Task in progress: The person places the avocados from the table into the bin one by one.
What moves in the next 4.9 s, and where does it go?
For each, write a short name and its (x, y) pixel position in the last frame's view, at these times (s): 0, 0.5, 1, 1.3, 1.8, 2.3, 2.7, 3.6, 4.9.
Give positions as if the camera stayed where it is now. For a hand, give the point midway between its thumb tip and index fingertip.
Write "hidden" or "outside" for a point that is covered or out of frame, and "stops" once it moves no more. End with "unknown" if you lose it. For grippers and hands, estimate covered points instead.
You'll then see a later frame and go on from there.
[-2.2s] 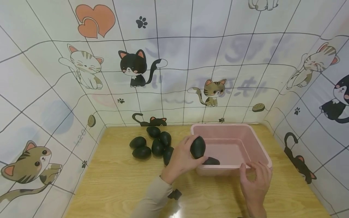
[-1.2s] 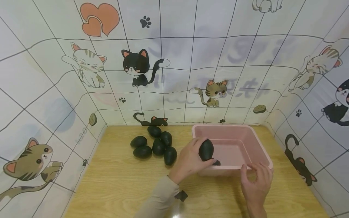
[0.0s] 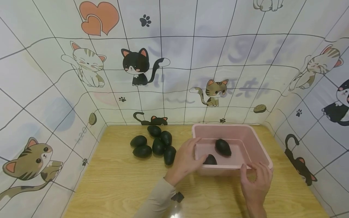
left hand: (206, 146) (201, 145) (198, 146) (196, 147) (193, 148) (190, 149) (187, 149) (182, 150) (177, 151)

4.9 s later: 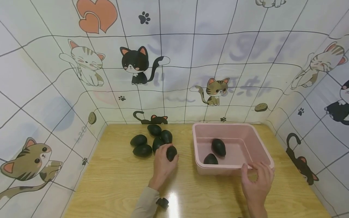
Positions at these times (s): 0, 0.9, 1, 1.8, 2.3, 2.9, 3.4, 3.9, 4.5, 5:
dark green avocado: (171, 153) (172, 153) (172, 153) (171, 153) (170, 153) (171, 151) (172, 149) (172, 148) (172, 145) (173, 144)
left hand: (177, 150) (177, 151) (177, 151) (174, 151) (174, 151) (175, 149) (176, 147) (176, 145) (177, 143) (178, 141)

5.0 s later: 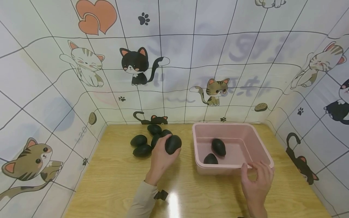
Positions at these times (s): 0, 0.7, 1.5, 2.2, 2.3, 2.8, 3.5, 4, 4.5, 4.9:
dark green avocado: (173, 144) (178, 144) (184, 143) (185, 144) (186, 144) (189, 145) (195, 146) (200, 147) (202, 148) (204, 149)
left hand: (178, 142) (182, 140) (188, 139) (191, 139) (192, 139) (195, 140) (201, 141) (205, 142) (209, 144) (211, 146)

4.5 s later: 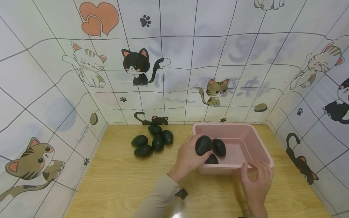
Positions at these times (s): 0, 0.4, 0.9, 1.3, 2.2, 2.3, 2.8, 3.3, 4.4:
dark green avocado: (203, 145) (206, 146) (215, 157) stops
left hand: (209, 144) (212, 146) (210, 145) (208, 145) (199, 144) (198, 144) (193, 144) (190, 146) (182, 148)

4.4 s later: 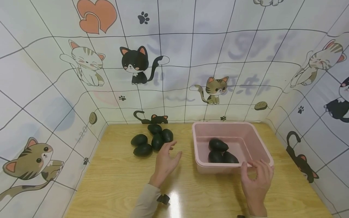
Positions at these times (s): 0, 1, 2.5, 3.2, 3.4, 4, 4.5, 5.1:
left hand: (181, 147) (174, 148) (160, 148) (151, 147) (148, 147) stops

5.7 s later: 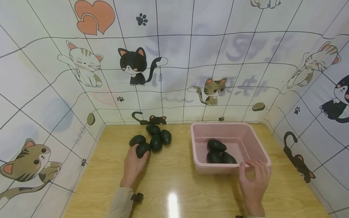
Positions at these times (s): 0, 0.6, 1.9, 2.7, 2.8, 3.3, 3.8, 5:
dark green avocado: (143, 150) (144, 149) (148, 147) (150, 145) (150, 145) (152, 144) (155, 142) (161, 140)
left hand: (145, 148) (146, 147) (151, 146) (153, 144) (153, 143) (155, 143) (158, 141) (165, 138)

